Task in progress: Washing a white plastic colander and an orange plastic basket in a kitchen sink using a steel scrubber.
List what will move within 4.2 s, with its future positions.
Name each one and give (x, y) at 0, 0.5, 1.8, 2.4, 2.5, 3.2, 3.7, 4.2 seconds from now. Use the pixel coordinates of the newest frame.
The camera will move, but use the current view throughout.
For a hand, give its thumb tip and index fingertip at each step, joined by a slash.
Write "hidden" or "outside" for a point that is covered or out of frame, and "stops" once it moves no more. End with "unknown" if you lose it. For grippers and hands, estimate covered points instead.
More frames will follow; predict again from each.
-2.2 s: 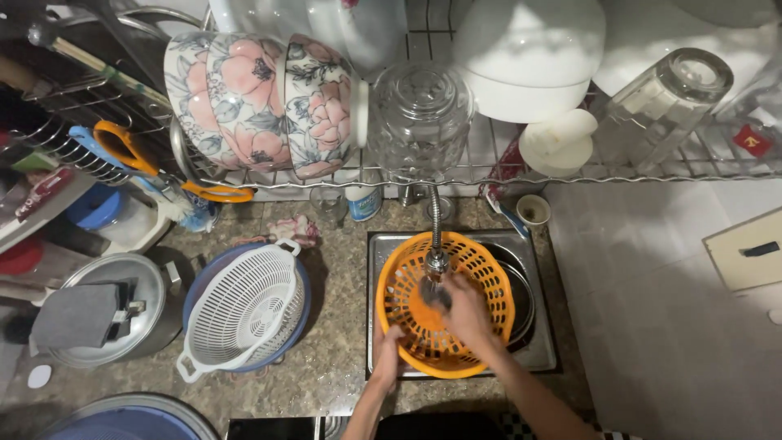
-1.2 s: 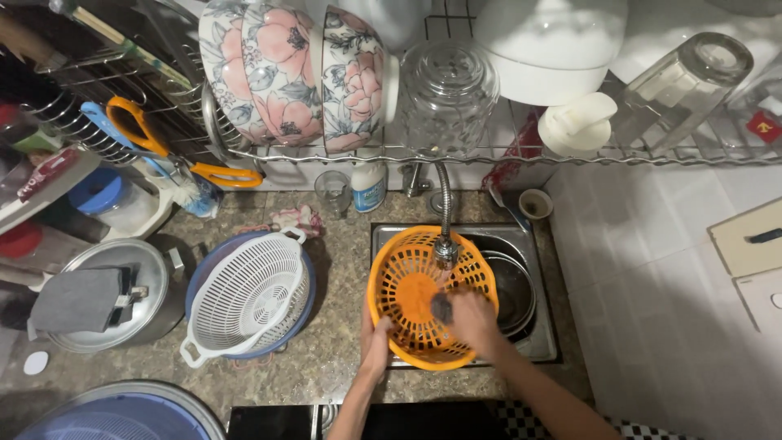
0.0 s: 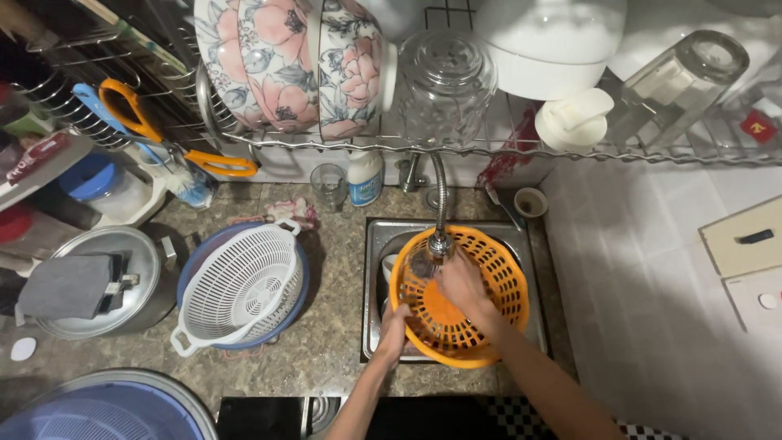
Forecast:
orange plastic basket: (459, 296) (456, 301) (465, 306) (450, 310) (460, 312) (450, 308) (454, 295) (441, 281)
steel scrubber: (423, 264) (423, 266) (449, 273) (465, 303) (464, 291) (450, 336) (448, 325) (450, 304)
left hand: (408, 311)/(411, 298) (409, 311)/(392, 283) (420, 324)/(404, 309) (433, 333)/(411, 325) (454, 335)/(408, 326) (422, 338)/(404, 328) (423, 331)/(406, 313) (407, 306)/(392, 290)
right hand: (438, 276)/(435, 254) (436, 277)/(444, 254) (439, 279)/(456, 250) (464, 308)/(470, 278) (463, 292)/(469, 272) (455, 353)/(445, 328) (448, 336)/(439, 311) (449, 316)/(444, 291)

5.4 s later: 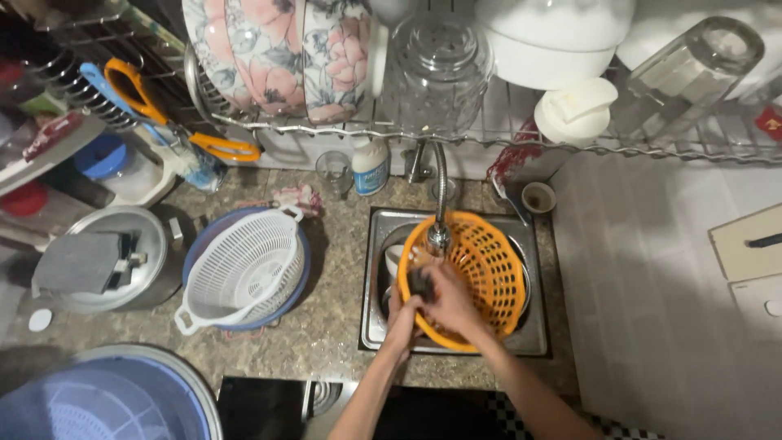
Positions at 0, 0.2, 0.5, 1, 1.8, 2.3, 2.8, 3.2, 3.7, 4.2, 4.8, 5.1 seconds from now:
orange plastic basket: (462, 280) (457, 285) (470, 289) (476, 290) (469, 284) (468, 282) (447, 293) (440, 297) (435, 298) (442, 295) stops
steel scrubber: (422, 282) (431, 289) (425, 281) (431, 296) (431, 286) (458, 262) (438, 290) (418, 312) (412, 317) (457, 283) (440, 288) (422, 283)
left hand: (419, 302)/(412, 281) (413, 308)/(414, 295) (414, 288)/(422, 292) (419, 277)/(430, 285) (416, 277)/(416, 271) (417, 287)/(416, 278) (402, 298)/(394, 289) (401, 325)/(390, 300) (401, 330)/(380, 303) (407, 332)/(385, 302) (405, 337)/(381, 310) (410, 339)/(397, 310)
right hand: (418, 299)/(426, 277) (435, 301)/(437, 277) (421, 293)/(426, 266) (437, 301)/(432, 280) (431, 293)/(432, 267) (457, 275)/(463, 249) (438, 303)/(445, 278) (416, 332)/(421, 292) (410, 328)/(416, 302) (452, 309)/(458, 280) (430, 313)/(443, 281) (418, 304)/(434, 268)

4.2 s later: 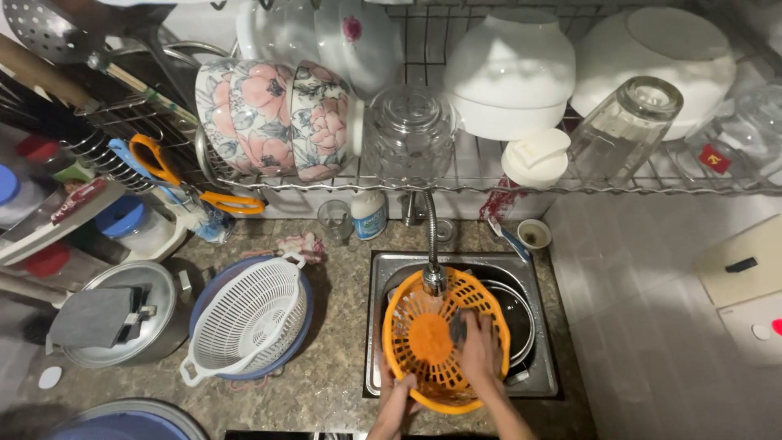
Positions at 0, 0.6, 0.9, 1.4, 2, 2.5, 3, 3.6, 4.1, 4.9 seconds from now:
orange plastic basket: (446, 340) (445, 347) (447, 344) (438, 345) (432, 342) (434, 346) (430, 342) (424, 334) (411, 342) (400, 343)
steel scrubber: (461, 326) (443, 333) (425, 328) (447, 303) (443, 333) (462, 298) (482, 308) (491, 317) (472, 320) (405, 364)
left hand: (412, 380)/(390, 349) (410, 385)/(386, 358) (416, 388)/(401, 357) (409, 382)/(384, 353) (405, 380)/(376, 351) (406, 383)/(379, 353) (403, 384)/(379, 358) (397, 378)/(368, 355) (385, 359)/(355, 349) (379, 368)/(347, 352)
right hand: (457, 354)/(461, 324) (435, 359)/(446, 325) (422, 350)/(435, 313) (449, 328)/(440, 302) (439, 335)/(451, 324) (463, 299)/(470, 289) (496, 311)/(494, 297) (504, 320)/(503, 307) (479, 321)/(483, 312) (402, 381)/(411, 344)

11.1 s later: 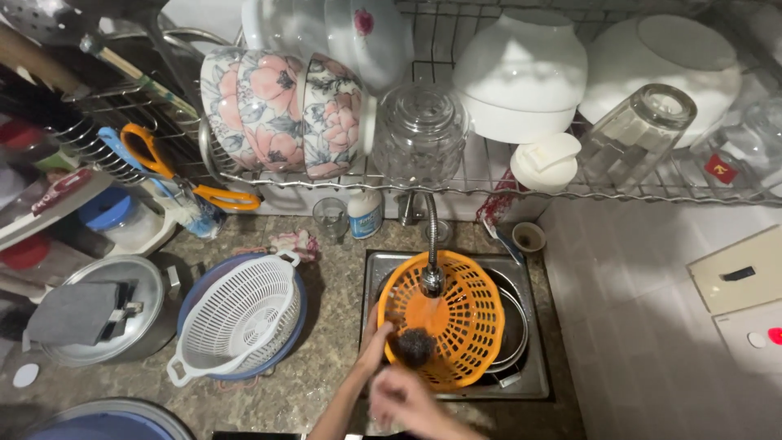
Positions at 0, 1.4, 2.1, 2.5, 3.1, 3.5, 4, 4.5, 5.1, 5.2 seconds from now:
orange plastic basket: (441, 320) (449, 369) (415, 364) (424, 359) (428, 375) (436, 380) (437, 367) (405, 348) (401, 352) (393, 345)
steel scrubber: (415, 346) (422, 325) (428, 349) (433, 351) (464, 319) (458, 328) (465, 326) (458, 336) (419, 331) (412, 323)
left hand: (390, 326)/(388, 302) (404, 381)/(391, 355) (374, 382)/(355, 359) (381, 369)/(362, 361) (381, 389)/(379, 384) (389, 391)/(375, 383) (391, 377)/(369, 366) (414, 400)/(349, 379) (391, 394)/(345, 368) (385, 389)/(339, 366)
right hand: (373, 402)/(373, 401) (431, 341)/(423, 313) (442, 365)/(426, 331) (435, 370)/(443, 343) (451, 330)/(474, 298) (450, 342)/(458, 312) (456, 337)/(469, 311) (448, 340)/(468, 322) (432, 343)/(418, 322) (427, 337)/(415, 320)

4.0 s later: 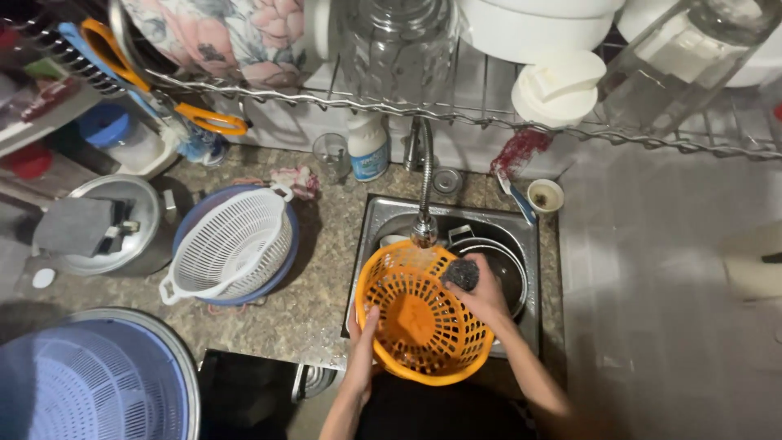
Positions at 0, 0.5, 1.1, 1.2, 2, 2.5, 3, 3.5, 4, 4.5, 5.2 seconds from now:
orange plastic basket: (424, 312) (394, 290) (388, 293) (382, 285) (387, 284) (399, 273) (408, 285) (388, 287) (397, 318) (401, 313) (435, 323)
steel scrubber: (461, 275) (452, 284) (413, 275) (406, 267) (412, 291) (419, 285) (408, 312) (497, 237) (524, 247) (488, 275) (518, 282)
left hand: (374, 315)/(357, 303) (395, 339)/(334, 312) (373, 331)/(331, 302) (368, 326)/(326, 299) (380, 319)/(334, 289) (387, 309)/(341, 273) (389, 309)/(347, 280) (341, 318)/(336, 308) (347, 341)/(357, 335) (359, 347)/(376, 351) (384, 338)/(410, 349)
right hand: (449, 285)/(466, 261) (440, 287)/(464, 272) (424, 288)/(412, 266) (419, 282)/(408, 263) (422, 298)/(412, 275) (419, 299)/(414, 279) (412, 326)/(403, 296) (488, 250)/(503, 227) (519, 268)/(520, 253) (490, 280)/(490, 265) (535, 278)/(504, 267)

